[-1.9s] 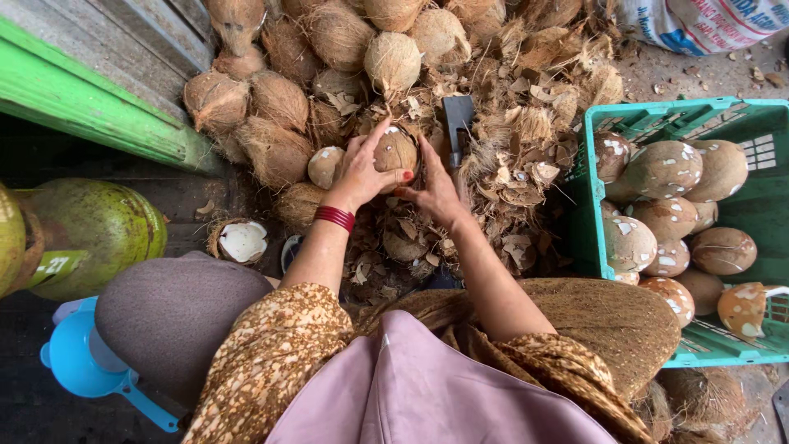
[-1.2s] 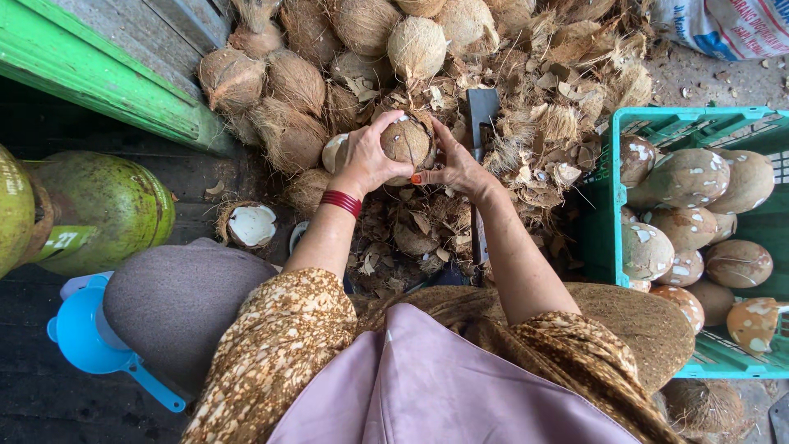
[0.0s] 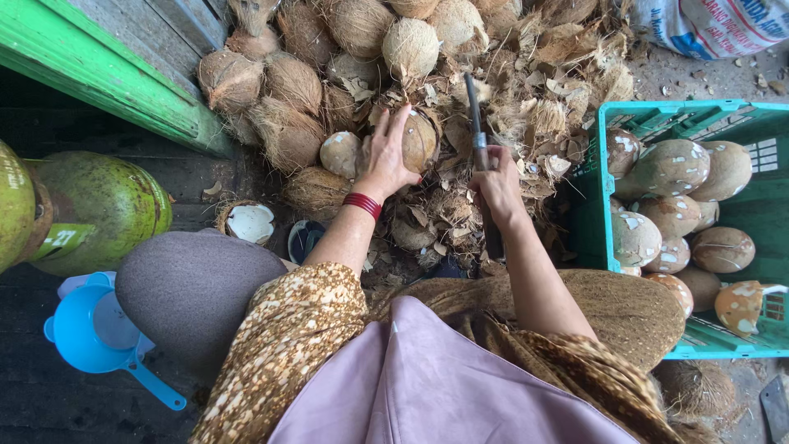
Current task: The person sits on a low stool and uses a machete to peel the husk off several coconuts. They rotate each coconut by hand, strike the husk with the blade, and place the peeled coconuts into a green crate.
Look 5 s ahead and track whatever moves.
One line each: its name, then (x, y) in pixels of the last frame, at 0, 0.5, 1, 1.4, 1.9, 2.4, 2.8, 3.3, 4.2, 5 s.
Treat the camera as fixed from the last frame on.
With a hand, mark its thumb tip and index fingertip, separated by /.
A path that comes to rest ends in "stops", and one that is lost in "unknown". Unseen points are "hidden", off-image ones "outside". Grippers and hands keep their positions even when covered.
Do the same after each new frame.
brown coconut with cracked shell: (411, 141) (407, 141) (406, 138) (403, 139) (400, 129) (372, 134) (382, 126) (455, 150) (634, 162) (713, 319)
machete with wooden handle: (482, 158) (471, 219) (474, 226) (476, 226) (456, 195) (436, 204) (498, 148) stops
left hand: (423, 183)/(405, 105) (416, 173)/(406, 113) (417, 174)/(401, 111) (417, 176)/(396, 112) (420, 163)/(373, 109) (401, 161)/(348, 114) (386, 170)/(358, 94) (450, 203)/(440, 112) (385, 227)/(400, 165) (371, 222)/(381, 165)
right hand: (474, 185)/(487, 154) (459, 239)/(457, 230) (463, 249)/(466, 242) (466, 247)/(465, 240) (468, 200)/(472, 199) (438, 208)/(447, 208) (493, 178)/(520, 137) (475, 169)/(501, 110) (685, 165)/(663, 138) (755, 345)/(742, 313)

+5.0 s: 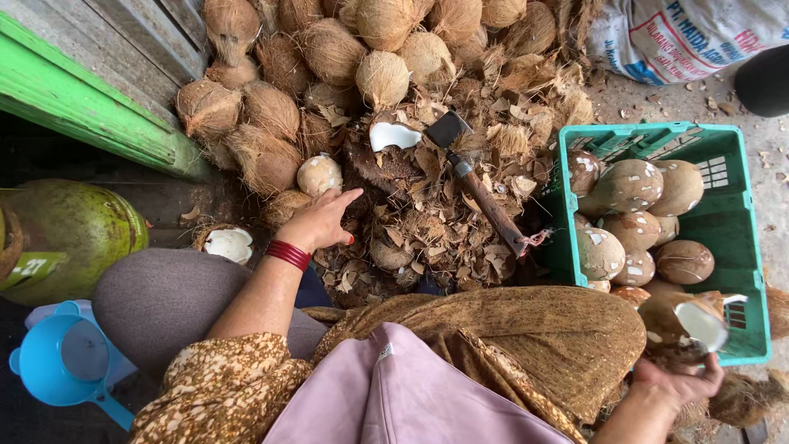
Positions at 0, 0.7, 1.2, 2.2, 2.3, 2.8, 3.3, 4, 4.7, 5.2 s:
brown coconut with cracked shell: (681, 328) (685, 286) (670, 271) stops
machete with wooden handle: (467, 174) (467, 174) (467, 174) (467, 174) (467, 174) (467, 174) (467, 174) (448, 180) (504, 107) (455, 155)
broken white coconut piece: (394, 136) (394, 136) (425, 132) hidden hidden hidden hidden hidden hidden hidden
left hand: (350, 242)/(359, 187) (372, 178)/(352, 142) (404, 137)/(391, 144) (305, 194)/(284, 186) (305, 193)/(282, 184) (338, 182)/(321, 165) (322, 190)/(303, 179) (326, 184)/(310, 169) (315, 185)/(296, 168) (331, 185)/(303, 154)
right hand: (720, 352)/(708, 321) (711, 317)/(692, 316) (628, 198)/(622, 185) (500, 203)/(510, 167) (478, 214)/(494, 164) (584, 291)/(614, 283) (509, 203)/(517, 169) (444, 224)/(440, 215) (486, 143)/(487, 146) (455, 195)/(457, 200)

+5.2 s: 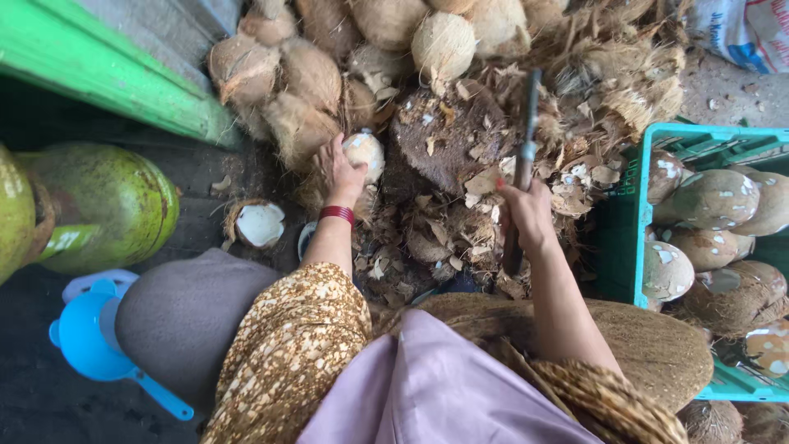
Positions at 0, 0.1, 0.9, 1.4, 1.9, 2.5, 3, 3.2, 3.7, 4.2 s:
machete with wooden handle: (525, 158) (522, 182) (483, 213) (482, 206) (477, 201) (475, 202) (471, 204) (506, 187) (532, 188) (497, 183)
small pale peeled coconut: (361, 157) (361, 159) (359, 168) (355, 169) (397, 167) (412, 161) (430, 165) (442, 164) (443, 163) (431, 167)
left hand: (366, 161)/(340, 126) (377, 161)/(343, 126) (382, 179)/(346, 141) (374, 177)/(339, 142) (404, 190)/(383, 124) (418, 187)/(395, 120) (427, 193)/(429, 128) (429, 185)/(439, 126) (425, 180)/(445, 134) (424, 190)/(433, 134)
right hand: (504, 189)/(505, 194) (498, 218)/(504, 223) (462, 235)/(464, 233) (464, 232)/(459, 222) (457, 232)/(463, 211) (458, 224)/(460, 220) (452, 235)/(453, 230) (478, 213)/(482, 215) (487, 221)/(495, 224) (476, 220)/(477, 222)

